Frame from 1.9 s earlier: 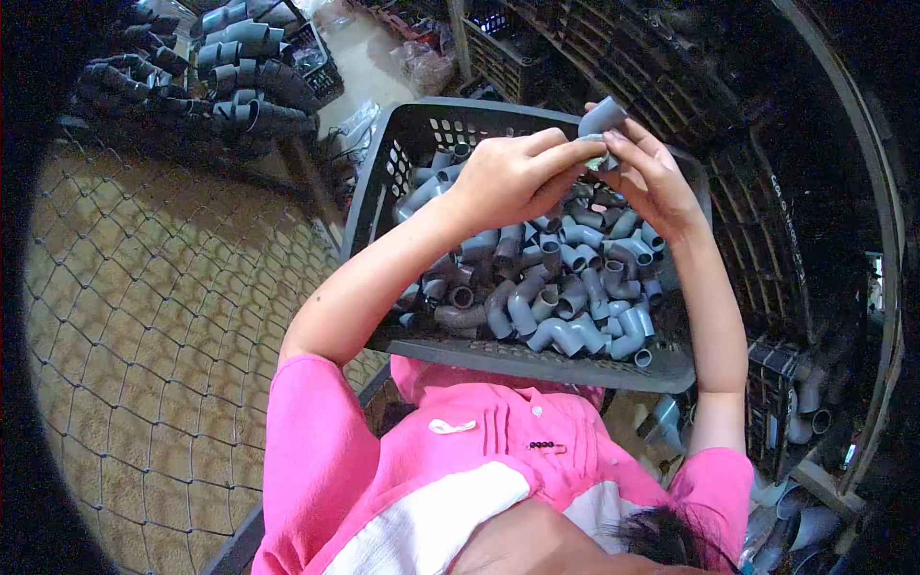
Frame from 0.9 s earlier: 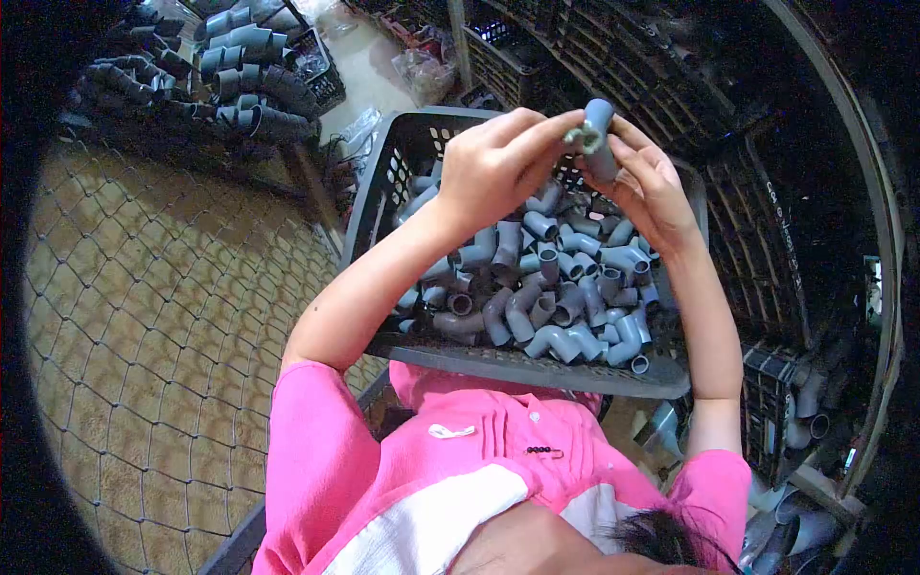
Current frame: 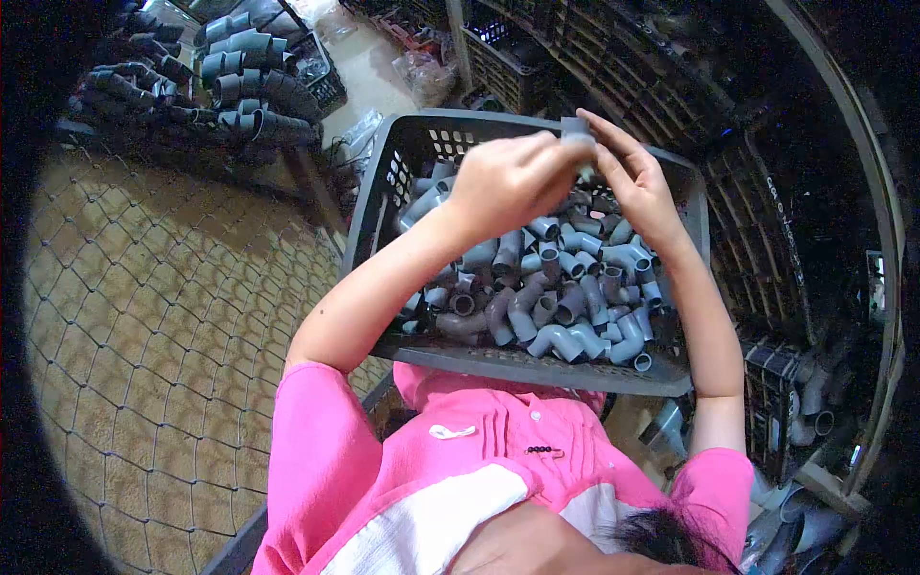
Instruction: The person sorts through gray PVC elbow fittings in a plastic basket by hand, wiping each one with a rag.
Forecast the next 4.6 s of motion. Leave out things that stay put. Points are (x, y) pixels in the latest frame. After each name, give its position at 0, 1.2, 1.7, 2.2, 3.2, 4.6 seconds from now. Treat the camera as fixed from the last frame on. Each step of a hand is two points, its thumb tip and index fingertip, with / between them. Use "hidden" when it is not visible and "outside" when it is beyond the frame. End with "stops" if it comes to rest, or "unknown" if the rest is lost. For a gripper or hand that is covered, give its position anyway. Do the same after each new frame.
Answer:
small green rag: (582, 155) (602, 174) (601, 174) (579, 146) (592, 155) (595, 169)
gray PVC elbow fitting: (576, 135) (592, 143) (588, 147) (606, 143) (582, 135) (594, 142)
left hand: (563, 173)/(588, 147) (581, 191)/(608, 161) (570, 185)/(604, 160) (556, 168)/(594, 143) (577, 166)/(596, 143) (571, 179)/(597, 149)
right hand: (596, 147)/(581, 114) (611, 131)/(564, 142) (612, 127)/(575, 142) (625, 122)/(592, 127) (596, 121)/(574, 112) (601, 142)/(585, 141)

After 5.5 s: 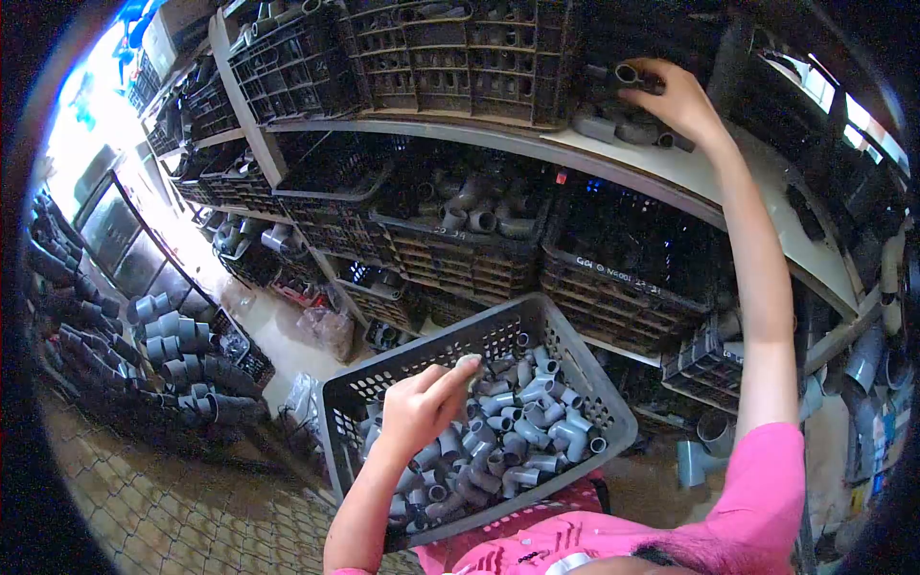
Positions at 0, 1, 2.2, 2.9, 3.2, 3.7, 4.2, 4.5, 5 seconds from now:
small green rag: (470, 364) (403, 343) (411, 344) (442, 352) (437, 351) (435, 349) (434, 347) (430, 345) (424, 345)
left hand: (457, 390)/(475, 360) (407, 355)/(395, 329) (412, 358)/(404, 334) (432, 371)/(438, 348) (424, 365)/(432, 343) (429, 366)/(433, 341) (426, 363)/(425, 337) (423, 360)/(421, 334) (420, 361)/(415, 332)
right hand: (623, 93)/(628, 62) (507, 371)/(504, 365) (494, 372)/(489, 364) (450, 338)/(434, 331) (449, 341)/(431, 337) (448, 339)/(427, 329) (448, 333)/(429, 318) (443, 336)/(427, 324) (445, 343)/(426, 328)

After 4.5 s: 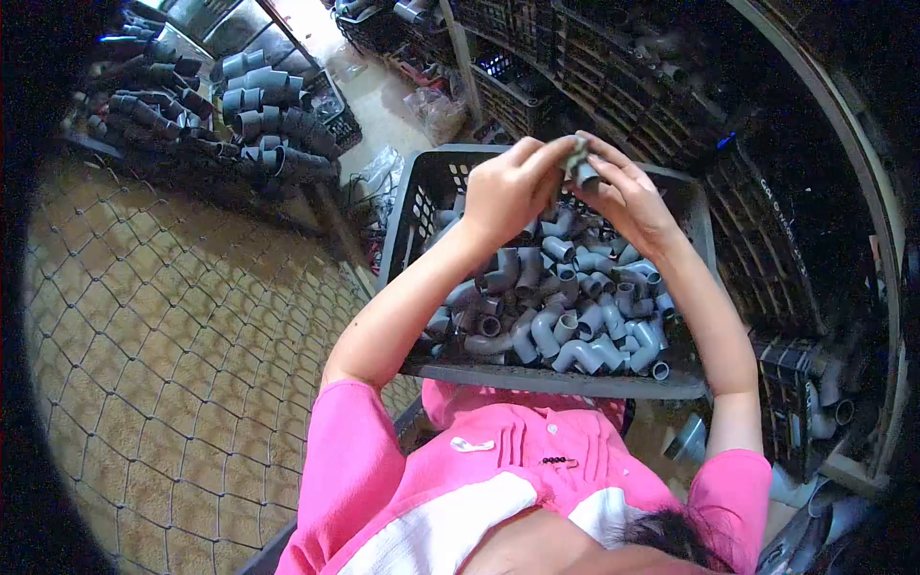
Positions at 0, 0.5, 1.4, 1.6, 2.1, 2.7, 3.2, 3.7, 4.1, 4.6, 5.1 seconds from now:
small green rag: (576, 158) (570, 155) (558, 147) (579, 162) (596, 183) (582, 152) (582, 164) (598, 179) (597, 178) (576, 154) (586, 171)
gray PVC elbow fitting: (585, 171) (579, 174) (588, 180) (589, 169) (580, 161) (585, 165) (580, 149) (585, 157) (576, 158) (579, 173) (578, 162)
left hand: (559, 171)/(574, 140) (553, 170)/(566, 134) (554, 162)/(556, 133) (567, 183)/(569, 149) (578, 199)/(596, 167) (568, 174)/(580, 140) (566, 175)/(587, 147) (574, 195)/(589, 168) (572, 191)/(586, 163) (559, 175)/(570, 139) (566, 183)/(580, 155)
right hand: (594, 157)/(577, 136) (592, 166)/(575, 139) (600, 155)/(580, 163) (597, 154)/(577, 138) (598, 161)/(574, 141) (598, 160)/(580, 133) (589, 170)/(593, 130) (598, 164)/(593, 144) (596, 170)/(585, 141) (594, 172)/(575, 148) (589, 171)/(581, 154)

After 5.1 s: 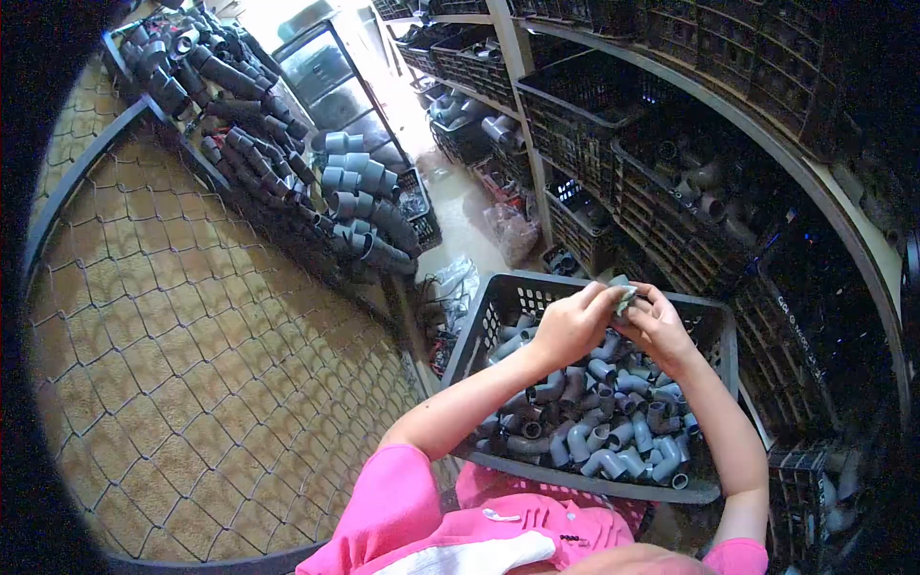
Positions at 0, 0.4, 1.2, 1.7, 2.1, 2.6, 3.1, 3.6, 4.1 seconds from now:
small green rag: (624, 300) (628, 299) (638, 314) (614, 287) (613, 286) (633, 310) (620, 292) (622, 300) (629, 302)
left hand: (607, 310)/(620, 287) (610, 314)/(623, 291) (618, 332)/(631, 311) (599, 302)/(611, 275) (602, 297)/(611, 273) (616, 329)/(632, 304) (606, 301)/(616, 274) (610, 317)/(621, 288) (615, 317)/(629, 289)

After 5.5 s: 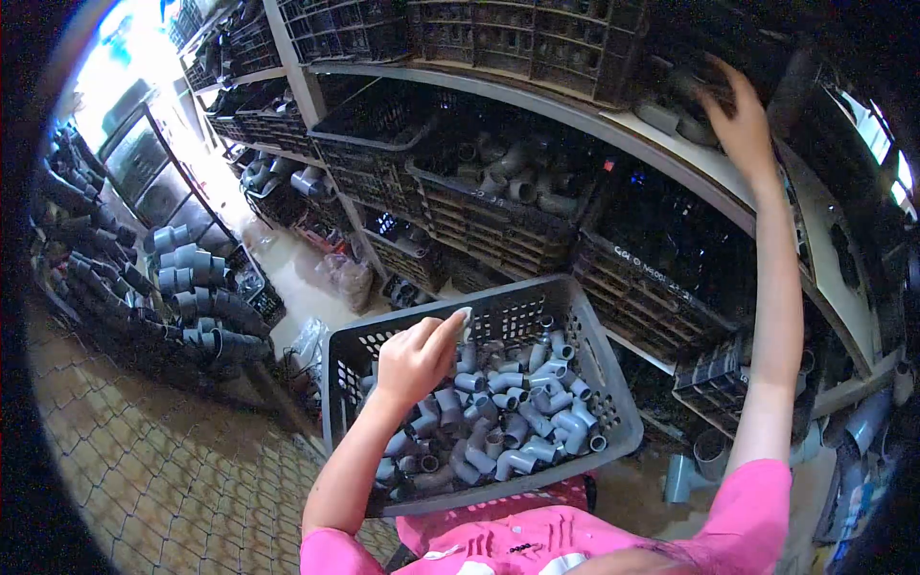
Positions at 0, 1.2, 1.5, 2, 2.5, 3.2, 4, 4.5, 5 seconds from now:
small green rag: (466, 325) (432, 305) (400, 287) (416, 290) (440, 308) (432, 306) (436, 304) (434, 304) (425, 303)
gray PVC elbow fitting: hidden (496, 362) (449, 303) (431, 307) (440, 290) (433, 289) (434, 289) (428, 294) (437, 295)
left hand: (452, 337)/(462, 309) (422, 323)/(428, 295) (399, 304)/(388, 282) (408, 309)/(410, 284) (428, 325)/(434, 300) (426, 320)/(425, 297) (430, 319)/(428, 296) (428, 320)/(428, 297) (420, 319)/(413, 290)
right hand: (706, 87)/(712, 59) (494, 372)/(501, 349) (455, 292)/(443, 296) (438, 294)/(422, 292) (448, 287)/(439, 276) (445, 287)/(430, 280) (446, 287)/(431, 278) (445, 293)/(427, 284) (440, 295)/(424, 284)

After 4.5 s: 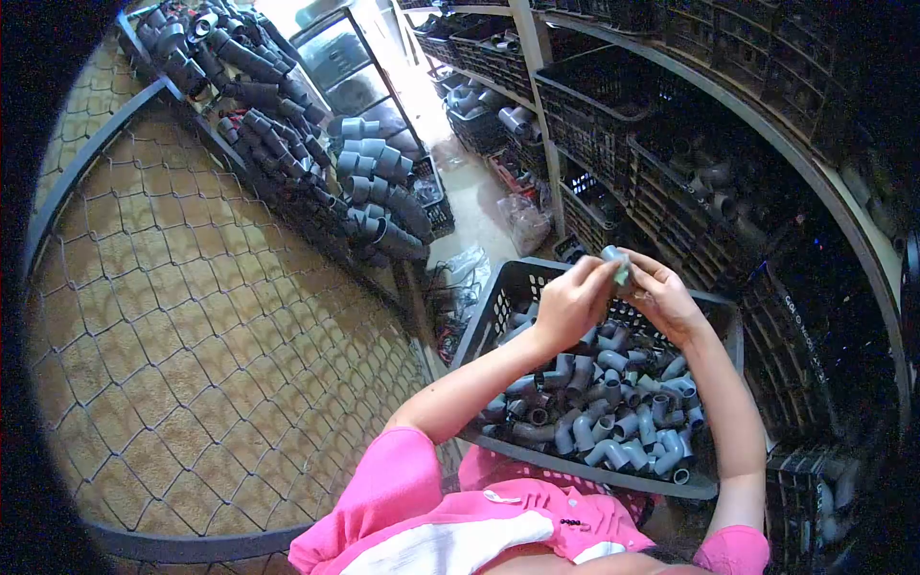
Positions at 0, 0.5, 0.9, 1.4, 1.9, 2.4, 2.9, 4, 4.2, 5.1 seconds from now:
small green rag: (620, 270) (612, 266) (605, 261) (625, 280) (620, 277) (613, 261) (626, 284) (630, 287) (620, 268) (622, 283)
gray PVC elbow fitting: (615, 260) (623, 264) (613, 270) (616, 262) (614, 263) (624, 276) (620, 268) (628, 268) (620, 282) (628, 279)
left hand: (608, 282)/(617, 261) (601, 279)/(607, 249) (592, 271)/(594, 248) (610, 296)/(624, 278) (602, 291)/(621, 272) (596, 280)/(610, 255) (609, 301)/(629, 281) (616, 304)/(635, 283) (605, 285)/(619, 255) (614, 296)/(621, 270)

